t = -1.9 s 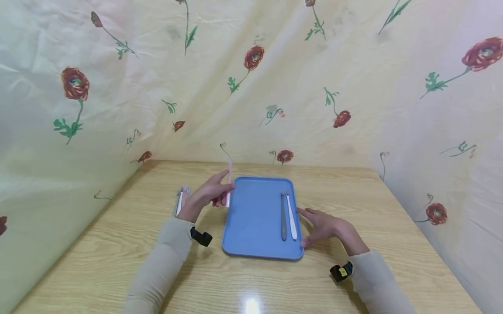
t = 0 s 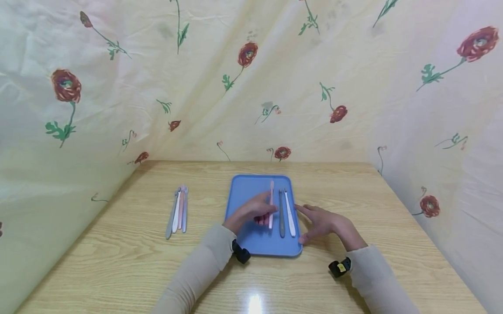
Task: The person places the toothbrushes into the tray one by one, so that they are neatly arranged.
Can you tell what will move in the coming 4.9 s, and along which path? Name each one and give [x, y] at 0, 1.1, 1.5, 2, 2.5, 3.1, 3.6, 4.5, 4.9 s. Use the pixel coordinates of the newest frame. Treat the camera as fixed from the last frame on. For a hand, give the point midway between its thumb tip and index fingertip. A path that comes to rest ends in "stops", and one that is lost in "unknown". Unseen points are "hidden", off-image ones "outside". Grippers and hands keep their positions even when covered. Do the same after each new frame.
left hand: [284, 202] [286, 208] [285, 206] [286, 208] [280, 193] [267, 185] [246, 181] [212, 182] [199, 185]

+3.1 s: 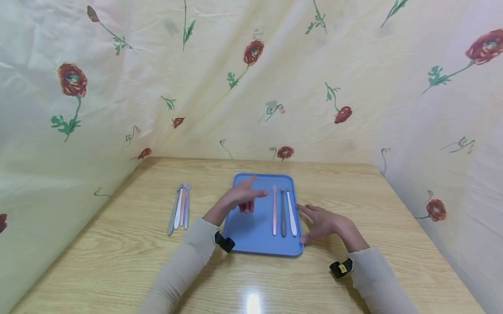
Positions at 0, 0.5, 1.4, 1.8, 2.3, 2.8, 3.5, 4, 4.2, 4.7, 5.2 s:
gray toothbrush: [174, 212] [174, 212] [174, 212] [174, 212] [174, 212] [174, 212] [172, 212] [171, 213] [167, 212] [163, 212] [161, 212]
left hand: [270, 184] [249, 180] [215, 180] [202, 183] [187, 188] [183, 193] [182, 203] [179, 205] [176, 205] stops

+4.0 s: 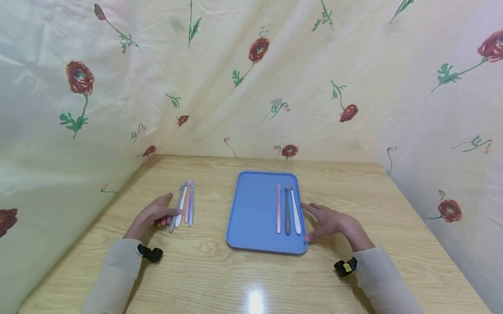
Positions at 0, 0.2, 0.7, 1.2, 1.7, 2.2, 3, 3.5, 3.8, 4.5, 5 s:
gray toothbrush: [176, 210] [172, 209] [168, 209] [167, 210] [166, 205] [173, 200] [191, 192] [204, 190] [211, 189] [228, 187] [242, 189]
left hand: [184, 202] [180, 203] [180, 203] [178, 203] [176, 197] [184, 193] [203, 186] [215, 183] unknown

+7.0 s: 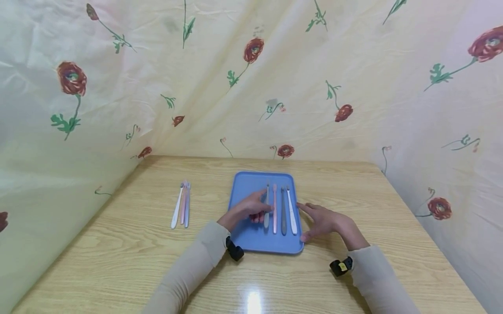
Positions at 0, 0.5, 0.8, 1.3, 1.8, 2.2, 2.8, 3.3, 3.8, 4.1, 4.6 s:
left hand: [279, 199] [279, 201] [279, 202] [279, 198] [277, 189] [272, 185] [253, 175] [232, 170] [213, 169] [205, 168] [190, 173]

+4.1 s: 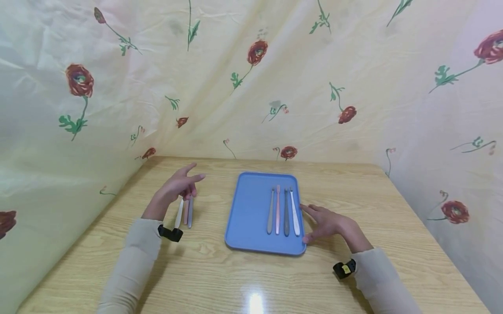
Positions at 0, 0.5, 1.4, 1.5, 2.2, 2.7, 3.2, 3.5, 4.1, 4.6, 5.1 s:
white toothbrush: [180, 208] [180, 208] [180, 208] [180, 208] [181, 207] [181, 207] [177, 207] [176, 206] [175, 206] [174, 201] [179, 196]
left hand: [208, 169] [193, 174] [186, 191] [187, 193] [190, 199] [190, 201] [188, 202] [187, 202] [186, 200] [184, 197] [189, 191]

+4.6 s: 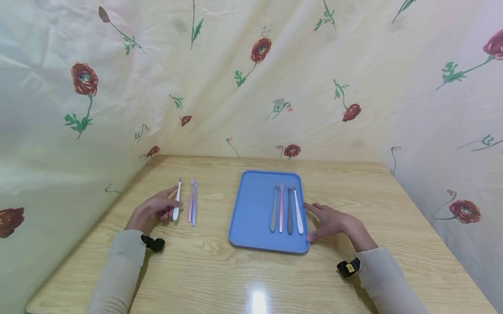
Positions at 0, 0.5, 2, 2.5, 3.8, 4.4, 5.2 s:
white toothbrush: [178, 200] [182, 194] [224, 184] [239, 187] [263, 199] [266, 206] [266, 208]
left hand: [188, 195] [192, 190] [235, 178] [251, 182] [275, 194] [277, 201] [277, 202]

